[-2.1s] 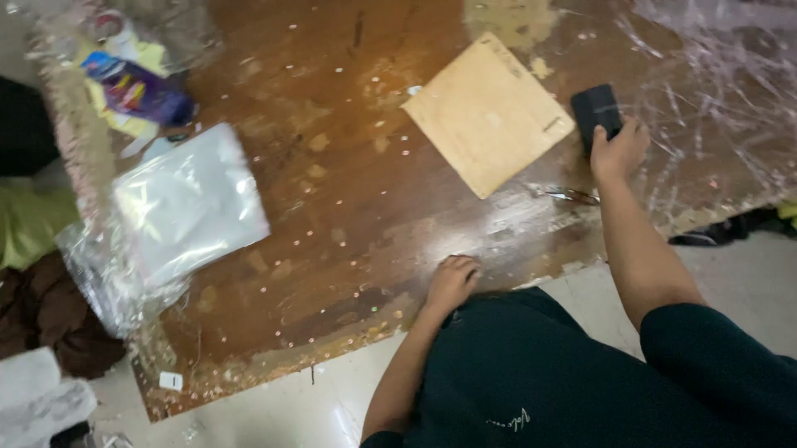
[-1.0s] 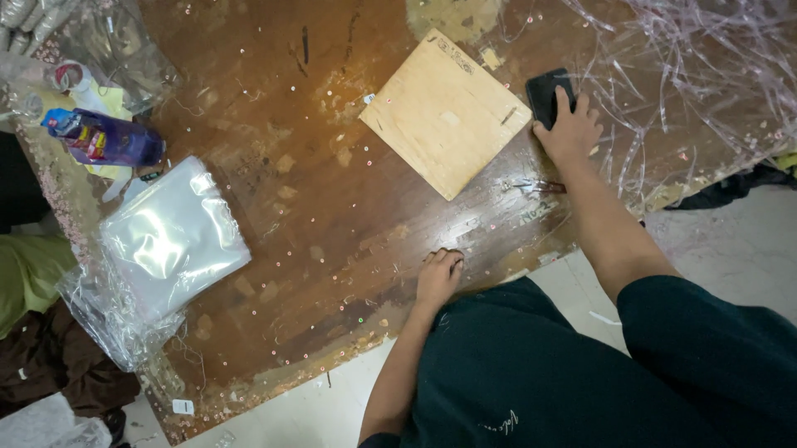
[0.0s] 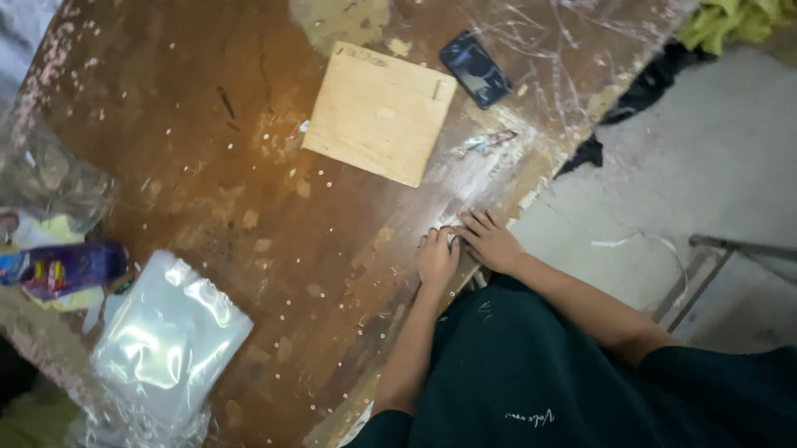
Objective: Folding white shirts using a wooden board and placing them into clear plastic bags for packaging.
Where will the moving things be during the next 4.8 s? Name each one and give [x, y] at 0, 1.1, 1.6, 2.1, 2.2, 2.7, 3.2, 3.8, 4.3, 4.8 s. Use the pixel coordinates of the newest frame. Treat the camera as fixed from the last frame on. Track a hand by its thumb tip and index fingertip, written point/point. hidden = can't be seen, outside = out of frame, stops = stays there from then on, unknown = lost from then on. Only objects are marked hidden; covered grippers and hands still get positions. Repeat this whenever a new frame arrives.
white collared shirt: hidden outside outside outside outside [636, 289] [544, 304] [439, 200] [368, 278] [374, 269]
left hand: [455, 240]/[450, 234] outside outside outside outside [554, 345]/[568, 326] [486, 362]/[481, 354] [421, 319]/[424, 310] [363, 361]/[342, 361] [338, 326]/[317, 320]
right hand: [466, 249]/[455, 230] outside outside outside outside [757, 318]/[758, 320] [619, 231]/[620, 230] [353, 171]/[342, 171] [387, 283]/[372, 264] [386, 215]/[380, 194]

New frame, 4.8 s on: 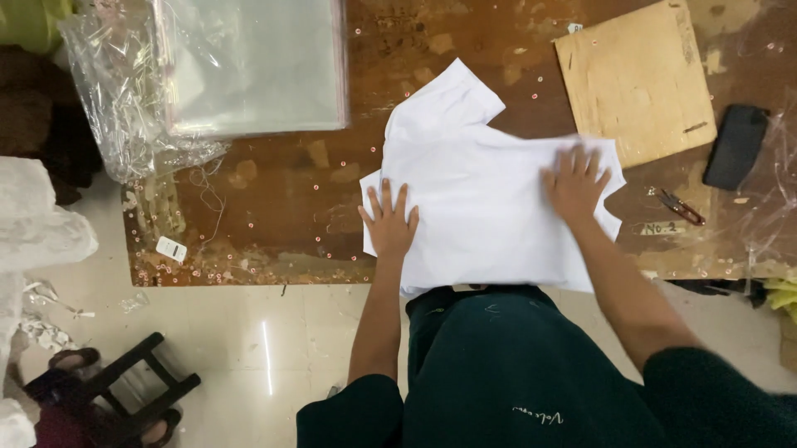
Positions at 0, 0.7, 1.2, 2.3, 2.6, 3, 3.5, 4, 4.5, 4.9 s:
square wooden folding board: [635, 85] [635, 85] [629, 84] [549, 127] [504, 160] [447, 210] [431, 197] [428, 193] [427, 186] [421, 183]
white collared shirt: [486, 199] [486, 181] [487, 194] [487, 194] [487, 194] [487, 194] [487, 194] [487, 194] [487, 194] [510, 186]
left hand: [415, 208]/[405, 185] [433, 153]/[423, 128] [431, 147]/[419, 123] [432, 239]/[421, 214] [390, 250]/[382, 239] [379, 269]/[366, 250] [358, 245]/[349, 230] [360, 237]/[348, 225] [369, 257]/[351, 245] [425, 310]/[401, 291]
right hand: [548, 173]/[564, 152] [541, 141]/[552, 122] [667, 79]/[710, 84] [586, 162]/[595, 170] [566, 155]/[569, 156] [439, 170]/[447, 168] [482, 276]/[482, 251] [515, 274]/[525, 251] [551, 297]/[558, 276] [588, 279]/[614, 282]

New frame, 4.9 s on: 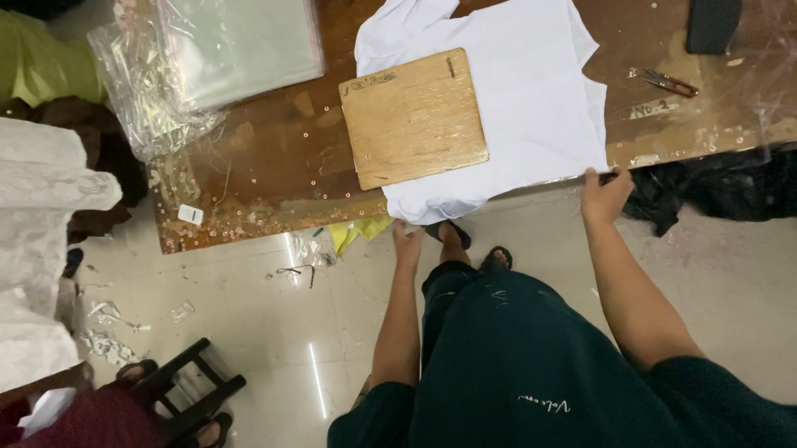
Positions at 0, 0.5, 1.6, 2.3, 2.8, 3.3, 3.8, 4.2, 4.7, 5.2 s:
white collared shirt: [492, 100] [500, 106] [494, 83] [484, 68] [484, 78] [482, 91] [481, 99] [487, 103] [478, 108] [438, 106]
left hand: [426, 230]/[402, 220] [419, 208]/[416, 214] [431, 171]/[427, 149] [368, 39]/[364, 30] outside [395, 96]/[398, 92] [433, 106]/[427, 85] [448, 112]/[445, 90] [581, 131]/[583, 96] [489, 116]/[481, 115]
right hand: [588, 172]/[615, 169] [596, 168]/[607, 165] [558, 130]/[569, 112] [574, 3]/outside outside [569, 34]/[563, 28] [512, 47]/[514, 18] [569, 32]/[576, 14] [573, 20]/[579, 5] [473, 5]/[471, 9]

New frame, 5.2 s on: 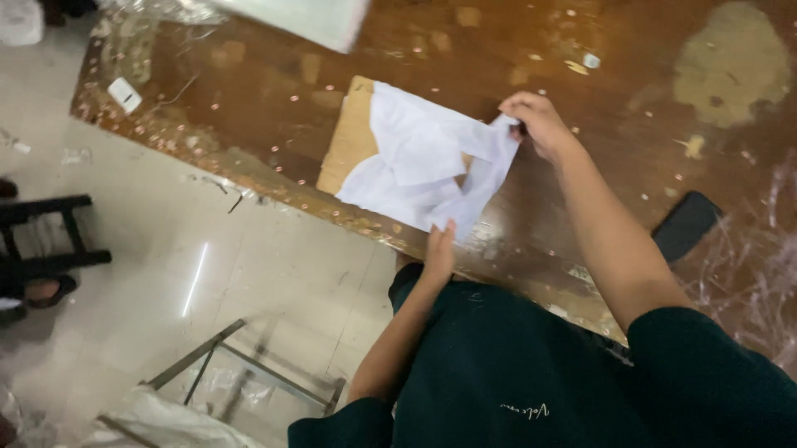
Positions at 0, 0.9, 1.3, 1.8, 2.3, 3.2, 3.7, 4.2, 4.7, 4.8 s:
square wooden folding board: [380, 149] [371, 141] [410, 151] [443, 177] [437, 171] [469, 204] [510, 259] [625, 175] [626, 101] [626, 101]
white collared shirt: [426, 162] [394, 159] [408, 126] [438, 168] [437, 162] [462, 178] [459, 168] [461, 156] [445, 166] [443, 173]
left hand: [453, 219]/[450, 208] [337, 189]/[328, 195] [338, 204]/[332, 198] [395, 236]/[390, 221] [402, 211]/[392, 208] [420, 141]/[423, 114] [430, 140]/[432, 115] [414, 158]/[406, 137] [431, 223]/[408, 210] [424, 210]/[408, 201]
right hand: [505, 108]/[502, 109] [408, 113]/[415, 98] [463, 94]/[469, 85] [509, 168]/[508, 160] [498, 161]/[506, 152] [480, 243]/[471, 245] [533, 299]/[529, 302] [616, 235]/[632, 231] [484, 155]/[498, 155] [484, 165]/[495, 168]

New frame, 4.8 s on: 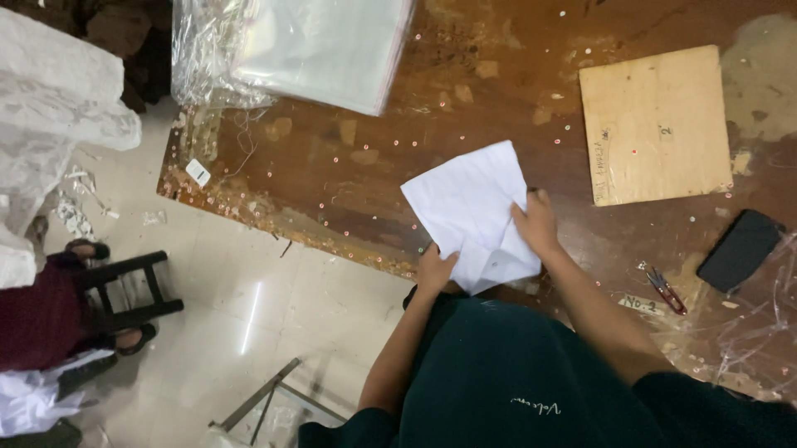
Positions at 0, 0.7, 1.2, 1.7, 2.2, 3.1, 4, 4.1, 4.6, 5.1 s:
white collared shirt: [474, 215] [483, 201] [474, 189] [482, 194] [560, 257] [513, 268] [478, 181] [471, 177] [445, 191] [463, 207]
clear plastic packaging bag: hidden hidden [311, 15] [342, 40] [449, 184] [465, 167] [461, 162] [466, 174] [447, 203] [461, 209]
left hand: [459, 252]/[444, 244] [478, 255]/[488, 243] [363, 91]/[351, 80] [379, 116]/[377, 121] [453, 257]/[456, 246] [490, 216]/[510, 212] [524, 291]/[546, 279] [524, 307]/[547, 298] [509, 316]/[528, 293] [420, 260]/[419, 248]
right hand: [513, 205]/[525, 206] [479, 216]/[489, 217] [467, 197]/[477, 204] [476, 206]/[487, 215] [550, 268]/[561, 279] [524, 309]/[530, 295] [481, 227]/[493, 216] [475, 216]/[487, 200] [474, 236]/[486, 205] [453, 267]/[468, 235]

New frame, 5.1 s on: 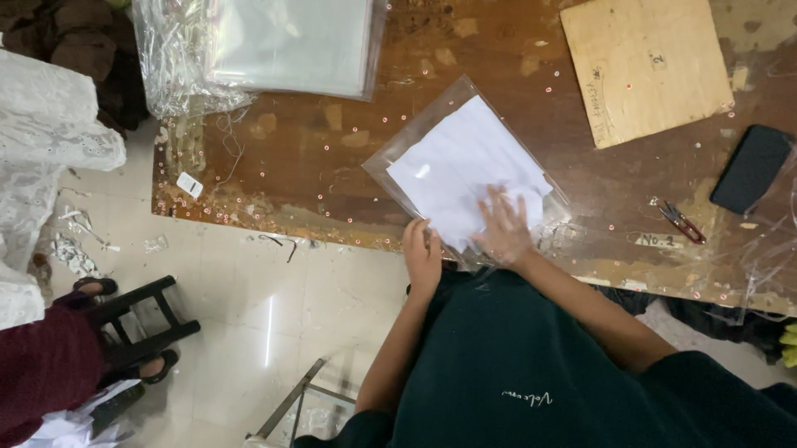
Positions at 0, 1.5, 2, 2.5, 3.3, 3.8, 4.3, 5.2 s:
white collared shirt: [468, 173] [498, 155] [496, 117] [494, 124] [494, 139] [490, 120] [485, 121] [496, 142]
clear plastic packaging bag: [467, 174] [502, 153] [501, 135] [497, 138] [499, 146] [492, 131] [486, 138] [496, 149]
left hand: [434, 232]/[430, 220] [494, 251]/[466, 215] [457, 222]/[450, 210] [453, 238]/[454, 218] [488, 225]/[490, 235] [457, 204]/[462, 214] [421, 216]/[418, 200] [481, 229]/[490, 206]
right hand: [467, 235]/[477, 200] [519, 239]/[514, 239] [526, 209]/[549, 184] [460, 241]/[463, 233] [511, 253]/[519, 251] [514, 229]/[514, 229] [698, 188]/[695, 195] [500, 232]/[495, 205]

